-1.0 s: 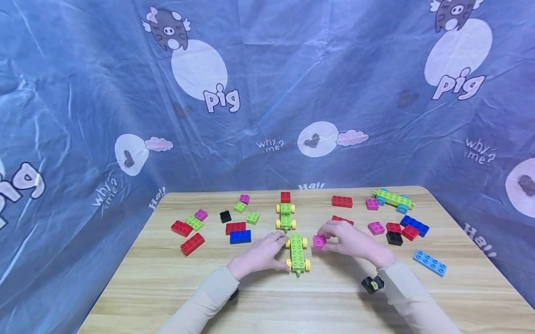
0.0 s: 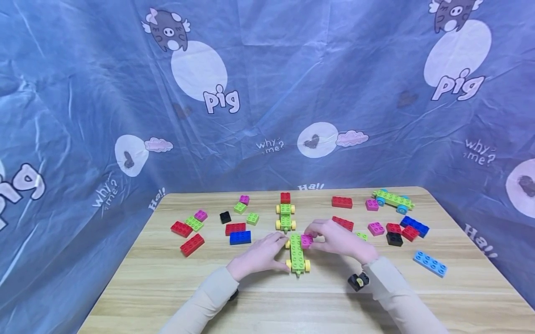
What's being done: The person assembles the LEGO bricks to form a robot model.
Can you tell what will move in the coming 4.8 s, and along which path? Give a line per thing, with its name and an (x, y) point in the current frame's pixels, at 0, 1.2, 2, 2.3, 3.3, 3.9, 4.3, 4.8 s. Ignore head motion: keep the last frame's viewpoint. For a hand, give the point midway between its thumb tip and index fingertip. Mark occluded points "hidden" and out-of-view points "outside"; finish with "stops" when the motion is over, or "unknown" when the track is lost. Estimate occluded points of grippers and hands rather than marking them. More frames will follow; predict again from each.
small pink square brick: (307, 240) (299, 242) stops
right hand: (311, 245) (305, 246) (301, 246) (301, 245) (299, 246) (300, 246) (303, 245) (304, 246)

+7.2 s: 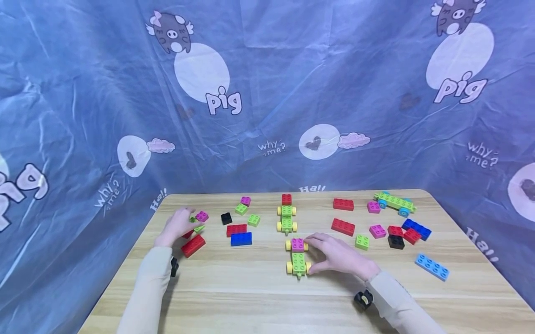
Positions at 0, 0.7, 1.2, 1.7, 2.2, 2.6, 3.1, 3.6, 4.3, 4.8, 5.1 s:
lime green rectangular brick: (197, 225) (197, 223) (197, 222) (196, 220) (201, 214) (216, 212) (235, 217) (255, 227) (280, 239) (291, 244) (293, 245)
left hand: (202, 218) (200, 229) (199, 230) (199, 227) (205, 216) (219, 213) (240, 218) (261, 229) (286, 241) (298, 246) (300, 246)

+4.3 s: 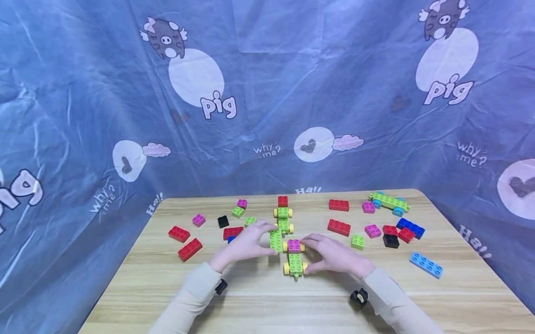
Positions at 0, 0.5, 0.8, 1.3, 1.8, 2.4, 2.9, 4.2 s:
lime green rectangular brick: (276, 240) (287, 245) (289, 245) (290, 246) (294, 246) stops
left hand: (283, 242) (294, 247) (297, 247) (299, 248) stops

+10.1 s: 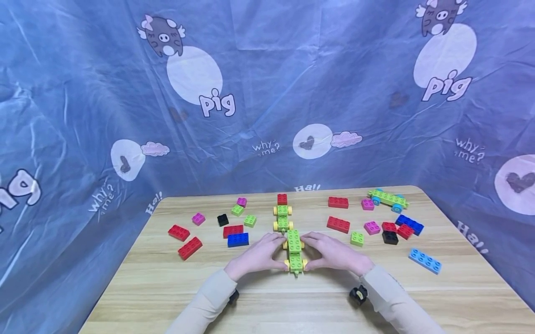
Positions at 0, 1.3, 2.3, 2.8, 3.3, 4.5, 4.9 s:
right hand: (308, 256) (310, 254) (326, 251) (335, 245) (350, 238) (409, 237) (409, 240)

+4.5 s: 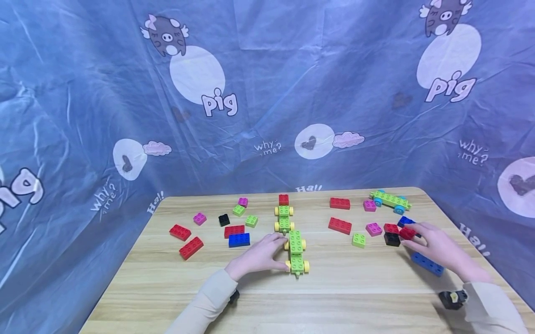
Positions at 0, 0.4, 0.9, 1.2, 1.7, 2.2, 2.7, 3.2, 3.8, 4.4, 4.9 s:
small red square brick: (407, 233) (407, 234) (409, 237) (409, 237) (409, 239) (411, 239) (404, 228) (385, 225) (361, 228) (335, 229) (322, 227)
right hand: (411, 238) (412, 242) (420, 242) (423, 245) (422, 246) (425, 244) (414, 234) (397, 231) (371, 233) (344, 232) (330, 230)

